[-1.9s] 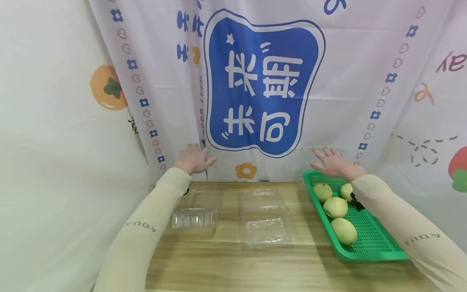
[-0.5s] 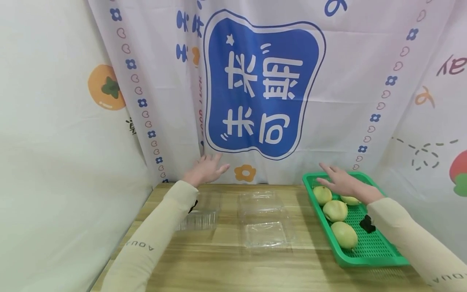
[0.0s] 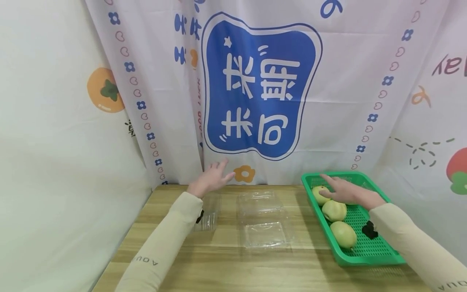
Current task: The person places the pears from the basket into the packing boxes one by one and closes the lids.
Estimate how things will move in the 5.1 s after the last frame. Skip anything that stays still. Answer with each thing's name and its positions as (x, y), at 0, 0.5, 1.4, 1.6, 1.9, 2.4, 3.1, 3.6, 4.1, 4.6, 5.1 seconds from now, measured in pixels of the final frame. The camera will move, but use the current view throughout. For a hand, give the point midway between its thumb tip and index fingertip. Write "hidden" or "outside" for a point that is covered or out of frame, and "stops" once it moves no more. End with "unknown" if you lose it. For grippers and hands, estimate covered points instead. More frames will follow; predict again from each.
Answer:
right hand: (312, 182) (312, 191) (317, 210) (316, 212) (318, 217) (322, 225) (323, 227) (324, 227) (329, 231) (325, 228) (325, 227)

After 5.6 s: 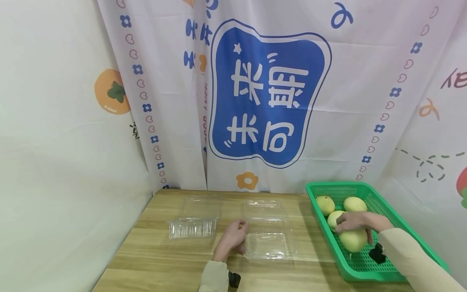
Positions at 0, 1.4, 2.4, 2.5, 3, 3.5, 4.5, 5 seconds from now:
pale yellow pear: (353, 238) (339, 211) (308, 216) (306, 217) (293, 224) (287, 227) (279, 235) (278, 240)
right hand: (330, 230) (317, 203) (289, 208) (287, 209) (276, 216) (271, 220) (264, 224) (262, 228)

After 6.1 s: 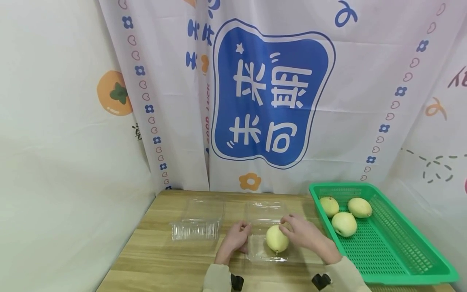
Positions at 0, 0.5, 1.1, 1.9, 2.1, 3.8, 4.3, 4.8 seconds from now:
right hand: (273, 226) (283, 216) (296, 202) (314, 202) (317, 204) (325, 221) (325, 220) (327, 217)

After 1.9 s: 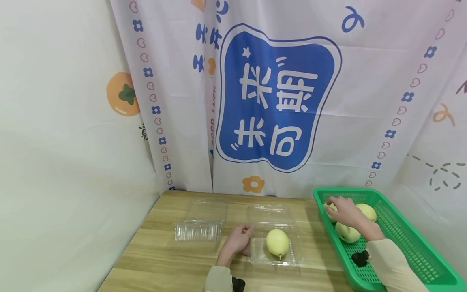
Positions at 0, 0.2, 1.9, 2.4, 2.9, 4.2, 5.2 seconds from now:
pale yellow pear: (348, 231) (348, 231) (352, 232) (353, 232) (353, 230) (327, 212) (299, 219)
right hand: (318, 206) (321, 208) (328, 225) (329, 224) (330, 222) (304, 208) (278, 215)

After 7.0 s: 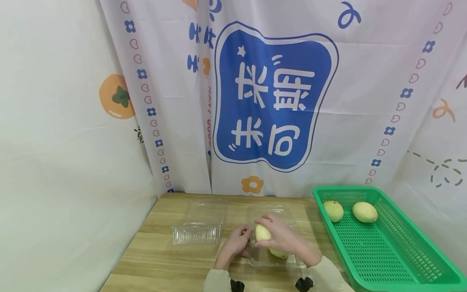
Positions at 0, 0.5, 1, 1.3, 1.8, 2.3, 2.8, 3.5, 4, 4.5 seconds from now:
pale yellow pear: (266, 235) (264, 242) (263, 245) (262, 248) stops
right hand: (248, 233) (246, 241) (247, 243) (246, 243) (251, 239) (261, 232) (277, 225) (288, 221) stops

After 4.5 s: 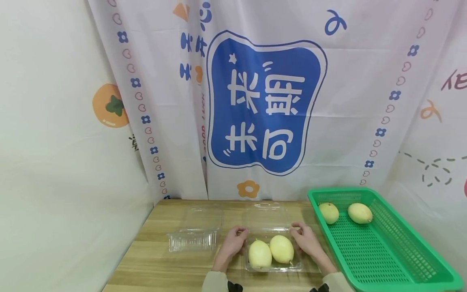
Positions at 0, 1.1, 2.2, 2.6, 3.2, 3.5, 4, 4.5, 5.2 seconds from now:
clear plastic clamshell box: (270, 241) (270, 238) (270, 238) (271, 240) (271, 243) (271, 244) (271, 247) (271, 248) (271, 251)
right hand: (284, 226) (285, 227) (285, 228) (285, 229) (285, 229) (285, 229) (288, 229) (287, 228) (288, 235)

